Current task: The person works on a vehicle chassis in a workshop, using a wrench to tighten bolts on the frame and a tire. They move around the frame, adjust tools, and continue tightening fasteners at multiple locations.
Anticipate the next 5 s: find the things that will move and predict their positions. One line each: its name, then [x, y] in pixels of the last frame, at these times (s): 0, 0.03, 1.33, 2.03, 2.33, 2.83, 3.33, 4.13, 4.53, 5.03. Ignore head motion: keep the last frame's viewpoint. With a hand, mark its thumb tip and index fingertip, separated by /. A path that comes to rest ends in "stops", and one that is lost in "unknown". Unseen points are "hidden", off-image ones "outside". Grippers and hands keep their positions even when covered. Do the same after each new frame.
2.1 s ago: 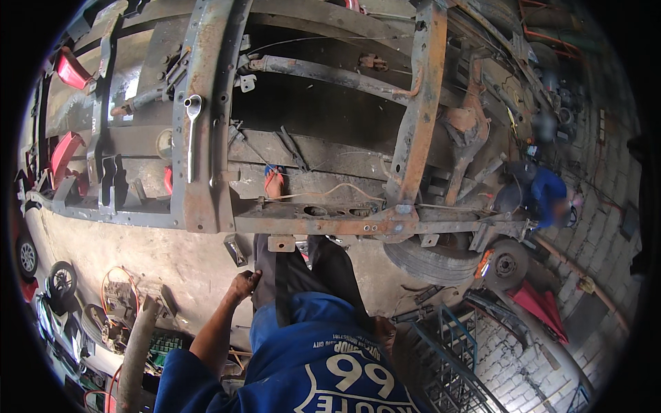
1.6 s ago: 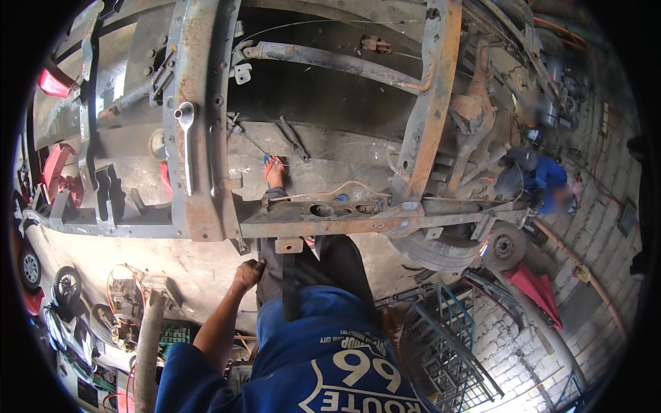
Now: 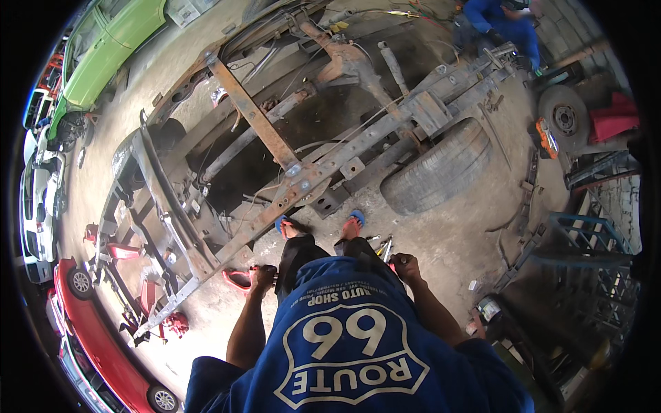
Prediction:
long chrome breaker bar: hidden hidden hidden hidden hidden hidden hidden [385, 233] [317, 234] [284, 249]
left hand: [275, 270]/[278, 271] [275, 270]/[278, 271] [279, 266]/[278, 264] [284, 267]/[284, 267] [286, 268]/[286, 270] [284, 267]/[282, 263] [283, 268]/[279, 265] [295, 265]/[294, 266] [313, 250]/[306, 233] [261, 280]/[261, 274]
right hand: [391, 257]/[390, 262] [391, 256]/[390, 261] [396, 247]/[395, 250] [396, 246]/[395, 250] [398, 249]/[396, 252] [394, 240]/[393, 243] [394, 246]/[392, 249] [376, 234]/[375, 238] [281, 216]/[281, 220] [294, 214]/[291, 221]

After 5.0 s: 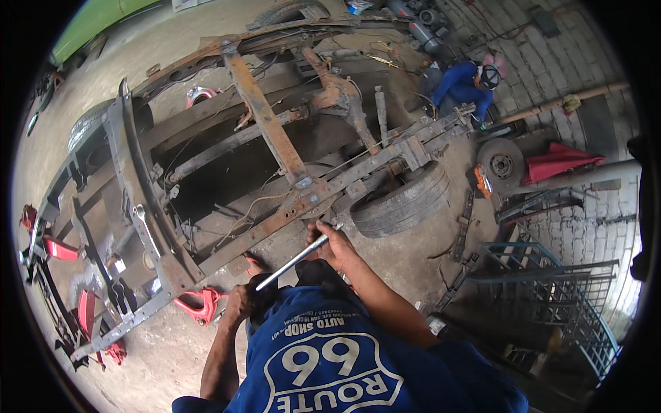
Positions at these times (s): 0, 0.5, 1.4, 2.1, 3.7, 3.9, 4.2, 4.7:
long chrome breaker bar: [297, 258] [296, 288] [264, 241] [217, 241] [229, 276] [309, 294] [362, 287] hidden
left hand: [262, 294]/[259, 288] [250, 300]/[253, 297] [244, 266]/[234, 268] [210, 272]/[205, 277] [174, 237]/[180, 235] [81, 259]/[87, 264] [152, 261]/[153, 261] [177, 277]/[175, 278]
right hand: [319, 222]/[312, 229] [343, 276]/[343, 283] [353, 289]/[350, 289] [316, 270]/[318, 260] [250, 292]/[260, 285] [318, 301]/[327, 297] [362, 302]/[368, 306] [349, 355]/[352, 358]

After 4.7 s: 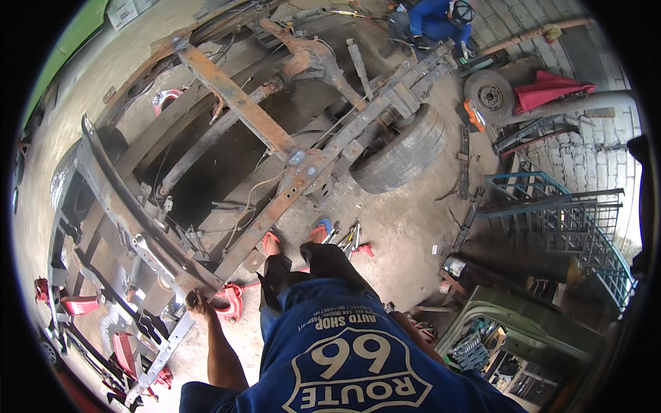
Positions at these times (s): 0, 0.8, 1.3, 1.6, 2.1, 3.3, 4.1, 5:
long chrome breaker bar: hidden hidden [408, 325] [403, 327] [416, 289] [393, 319] [401, 270] [441, 240]
left hand: [196, 289]/[195, 290] [277, 235]/[270, 222] [432, 177]/[438, 164] [428, 146]/[431, 130] [428, 141]/[431, 126] [456, 222]/[451, 219] [476, 263]/[472, 257] [446, 316]/[442, 314]
right hand: [381, 317]/[385, 319] [391, 321]/[390, 323] [406, 326]/[401, 330] [401, 335]/[397, 339] [420, 296]/[414, 303] [396, 313]/[391, 311] [410, 261]/[409, 254] [460, 244]/[459, 240]

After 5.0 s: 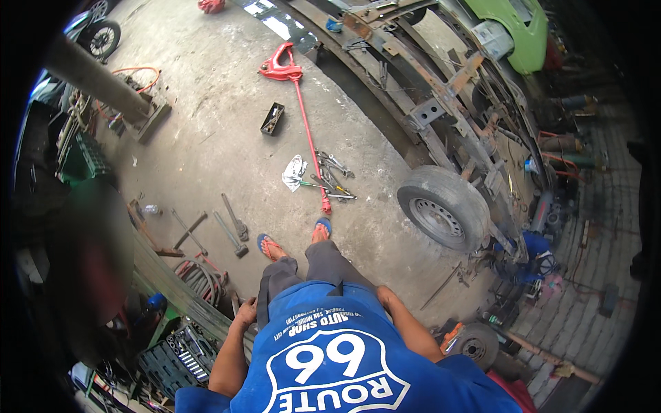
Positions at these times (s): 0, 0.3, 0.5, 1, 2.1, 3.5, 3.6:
long chrome breaker bar: [369, 273] [374, 291] [377, 281] [381, 245] [369, 224] stops
left hand: [261, 300]/[257, 300] [266, 300]/[261, 294] [270, 285]/[260, 282] [315, 204]/[308, 207] [326, 193]/[327, 194] [325, 199]/[325, 194] [325, 199]/[326, 193]
right hand: [372, 298]/[374, 299] [369, 297]/[369, 301] [375, 289]/[374, 293] [380, 251]/[381, 256] [368, 231]/[371, 232] stops

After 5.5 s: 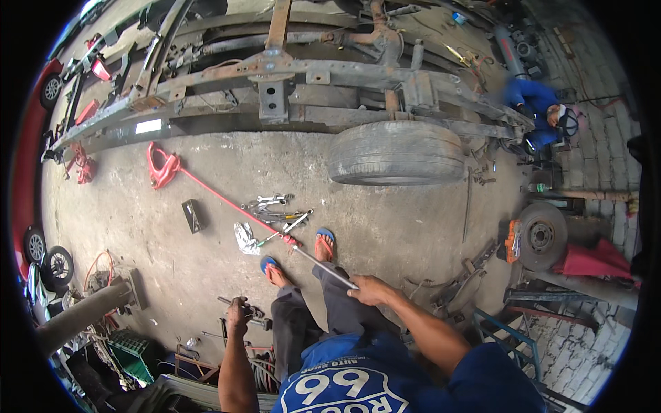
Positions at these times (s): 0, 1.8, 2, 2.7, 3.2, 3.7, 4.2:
long chrome breaker bar: [336, 275] [436, 322] [434, 314] [433, 308] [443, 286] [460, 256] [458, 230]
chrome socket: [246, 307] [405, 327] [373, 296] [384, 277] [399, 250] [409, 231] [415, 217]
left hand: [242, 300]/[245, 297] [372, 311]/[369, 301] [352, 270]/[353, 268] [374, 257]/[376, 254] [378, 238]/[382, 243] [389, 240]/[391, 240] [404, 216]/[407, 214]
right hand: [349, 291]/[352, 283] [456, 333]/[456, 327] [454, 331]/[456, 321] [448, 327]/[449, 321] [462, 303]/[465, 298] [485, 264]/[486, 258] [492, 237]/[491, 231]

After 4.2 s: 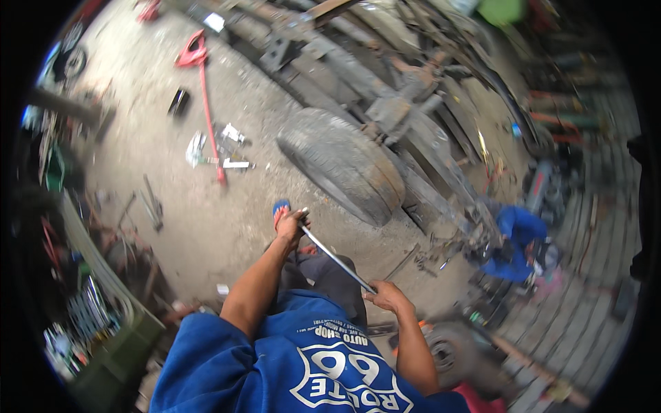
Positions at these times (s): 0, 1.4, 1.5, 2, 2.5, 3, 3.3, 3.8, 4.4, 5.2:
long chrome breaker bar: [337, 260] [359, 223] [359, 225] [363, 224] [372, 225] [353, 209] [371, 223] [374, 224] [361, 233] [363, 232]
chrome socket: [304, 214] [335, 189] [336, 189] [339, 187] [331, 188] [331, 188] [331, 188] hidden hidden hidden
left hand: [300, 210]/[305, 211] [341, 189]/[338, 185] [341, 189]/[338, 185] [343, 185]/[340, 183] [324, 183]/[320, 183] [370, 133]/[357, 126] [305, 171]/[299, 170] [263, 344]/[265, 345] [237, 215]/[238, 214] [253, 244]/[252, 243]
right hand: [365, 295]/[371, 290] [371, 238]/[372, 239] [371, 241]/[372, 241] [374, 239]/[377, 240] [381, 248]/[388, 254] [390, 256]/[397, 260] [389, 255]/[397, 258] [385, 248]/[393, 254] [367, 251]/[373, 251] [375, 251]/[376, 248]

